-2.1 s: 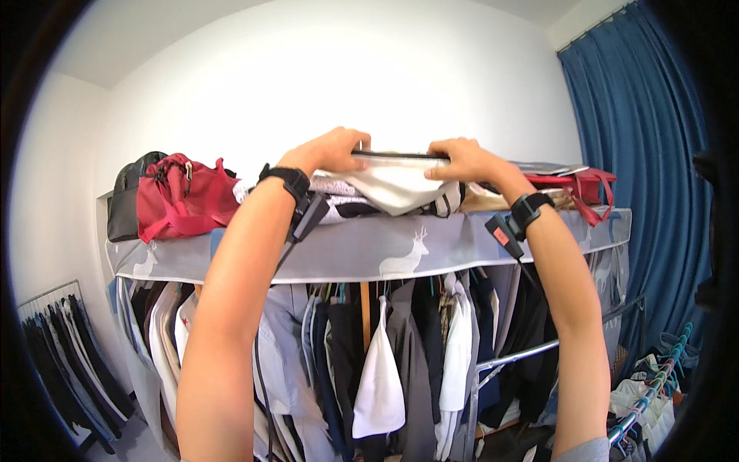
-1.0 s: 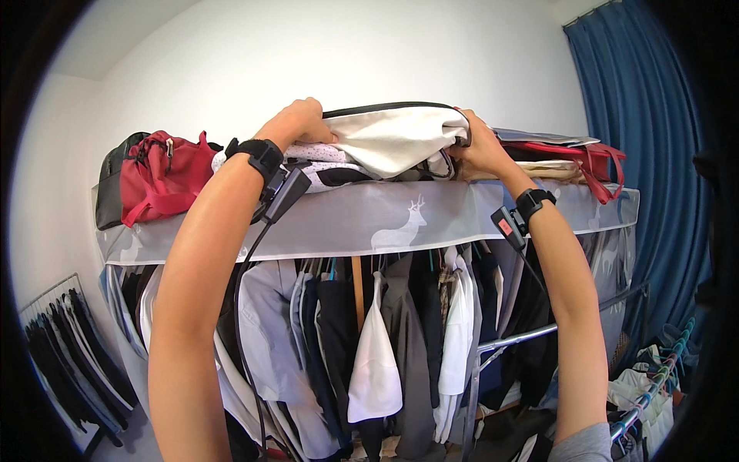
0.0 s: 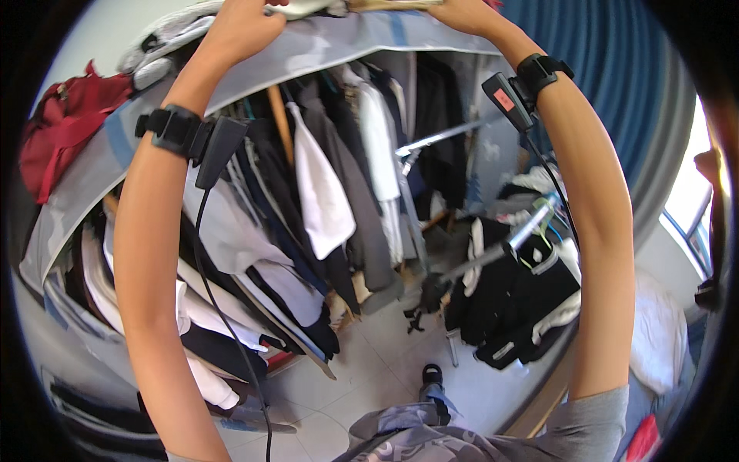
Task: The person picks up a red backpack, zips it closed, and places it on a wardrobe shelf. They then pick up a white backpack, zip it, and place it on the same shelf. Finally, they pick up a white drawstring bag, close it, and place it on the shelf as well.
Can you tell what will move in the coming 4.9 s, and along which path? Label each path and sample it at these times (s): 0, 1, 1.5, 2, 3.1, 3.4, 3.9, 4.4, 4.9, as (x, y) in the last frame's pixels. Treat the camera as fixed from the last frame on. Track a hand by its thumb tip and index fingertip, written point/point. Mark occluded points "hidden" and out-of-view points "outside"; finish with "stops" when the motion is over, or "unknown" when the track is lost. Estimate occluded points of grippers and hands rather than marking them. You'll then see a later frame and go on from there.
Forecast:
grey bed sheet: (652, 404) (652, 404) (652, 404) (652, 404) (579, 453) (563, 460) outside outside outside
left hand: (269, 15)/(276, 5) (606, 315)/(611, 315) (600, 350)/(601, 351) (593, 386)/(591, 388) (525, 423)/(526, 425) (504, 447)/(507, 453) (494, 452)/(493, 454) (496, 451)/(496, 451) (505, 448)/(504, 447)
right hand: (424, 2)/outside (626, 351)/(631, 340) (601, 399)/(603, 394) (580, 439)/(582, 437) outside outside outside outside outside

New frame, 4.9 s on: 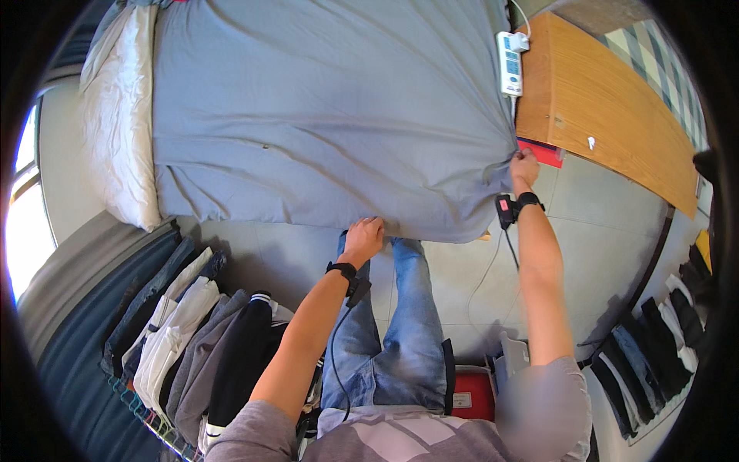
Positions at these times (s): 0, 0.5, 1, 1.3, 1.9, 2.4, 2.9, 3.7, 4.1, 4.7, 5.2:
grey bed sheet: (335, 115) (323, 112) (325, 117) (322, 118) (321, 123) (317, 129) (307, 130) (309, 133) (305, 134) (305, 134) (305, 140)
left hand: (379, 229)/(379, 227) (287, 217)/(288, 224) (241, 212)/(243, 217) (251, 231)/(253, 234) (215, 214)/(219, 217) (213, 207)/(220, 209) (196, 209)/(209, 205) (240, 210)/(247, 213) (228, 208)/(245, 205) (246, 225)/(247, 214) (262, 232)/(257, 212)
right hand: (520, 150)/(520, 152) (454, 192)/(457, 190) (367, 212)/(362, 217) (374, 229)/(370, 235) (354, 221)/(353, 223) (355, 217)/(357, 216) (342, 216)/(340, 213) (325, 214)/(323, 218) (300, 213)/(306, 210) (296, 225)/(301, 217) (287, 235)/(287, 213)

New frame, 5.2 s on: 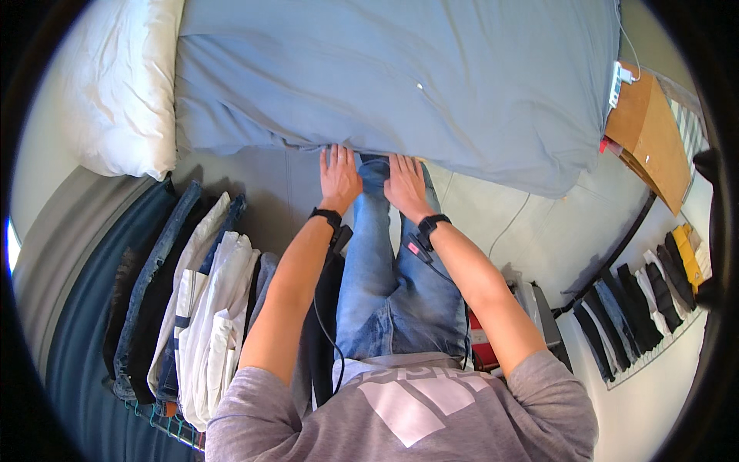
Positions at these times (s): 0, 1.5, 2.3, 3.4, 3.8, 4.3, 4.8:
grey bed sheet: (393, 69) (435, 91) (477, 96) (485, 91) (480, 88) stops
left hand: (353, 173)/(346, 146) (431, 190)/(444, 168) (504, 195)/(513, 186) (511, 206)/(521, 184) (516, 202)/(521, 178) (506, 197)/(512, 174) (497, 200)/(502, 177)
right hand: (392, 178)/(394, 152) (493, 189)/(495, 171) (538, 196)/(542, 186) (536, 202)/(539, 188) (533, 191)/(533, 186) (543, 202)/(545, 189) (544, 196)/(542, 189)

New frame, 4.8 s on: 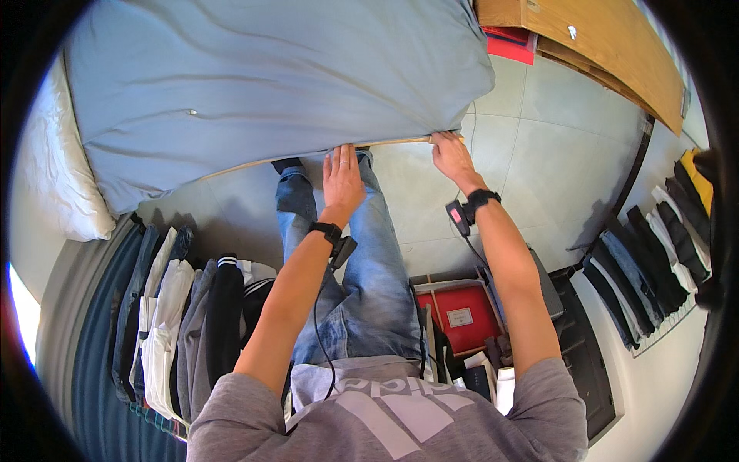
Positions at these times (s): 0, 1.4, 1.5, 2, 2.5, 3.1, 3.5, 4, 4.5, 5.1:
grey bed sheet: (277, 69) (271, 90) (261, 91) (250, 100) (217, 98) (217, 91) (196, 97) (182, 101) (190, 102) (203, 102)
left hand: (357, 174)/(351, 144) (332, 169)/(324, 143) (323, 172)/(319, 147) (302, 173)/(293, 148) (203, 201)/(189, 181) (199, 192)/(192, 178) (175, 212)/(166, 193) (169, 209)/(167, 195) (154, 212)/(152, 197) (146, 202)/(148, 205)
right hand: (439, 147)/(435, 138) (358, 166)/(354, 152) (330, 168)/(323, 149) (314, 168)/(308, 147) (254, 188)/(250, 175) (202, 199)/(197, 178) (191, 210)/(183, 189) (180, 209)/(174, 188) (172, 202)/(175, 186) (165, 189)/(166, 193)

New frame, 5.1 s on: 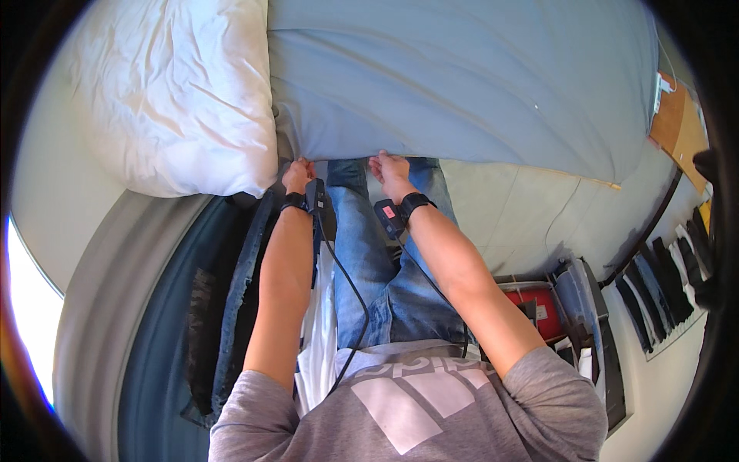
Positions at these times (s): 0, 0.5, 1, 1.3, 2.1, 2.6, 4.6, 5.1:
grey bed sheet: (468, 79) (471, 78) (471, 72) (467, 73) (466, 80) (470, 77) (458, 59) (494, 0)
left hand: (299, 158)/(303, 163) (292, 167)/(293, 168) (280, 158)/(291, 152) (281, 147)/(288, 141) (336, 184)/(334, 157) (338, 182)/(331, 155) (338, 126)/(314, 101) (317, 175)/(294, 159)
right hand: (380, 150)/(375, 156) (364, 159)/(362, 161) (418, 154)/(408, 149) (421, 140)/(401, 136) (372, 183)/(369, 156) (365, 168)/(370, 148) (419, 118)/(413, 88) (301, 150)/(300, 130)

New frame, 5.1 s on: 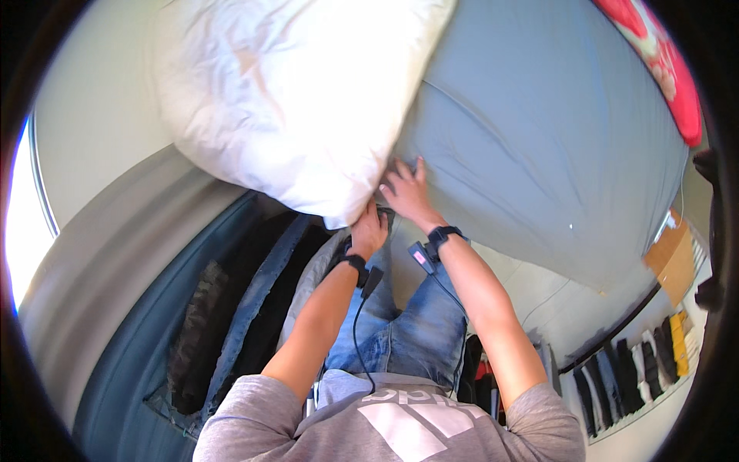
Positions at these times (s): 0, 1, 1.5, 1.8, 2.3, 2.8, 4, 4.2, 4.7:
white duvet: (294, 92) (286, 68) (297, 30) (310, 21) (286, 4) stops
left hand: (384, 216)/(369, 193) (213, 196)/(223, 196) (203, 179)/(219, 175) (231, 177)/(239, 184) (276, 143)/(270, 142) (394, 164)/(388, 157) outside outside (457, 7)/outside
right hand: (385, 191)/(389, 171) (368, 177)/(382, 170) (360, 195)/(365, 191) (371, 195)/(389, 185) (402, 195)/(412, 180) (526, 238)/(526, 235) (538, 32)/(540, 18) (523, 25)/(525, 5) (515, 47)/(521, 18)

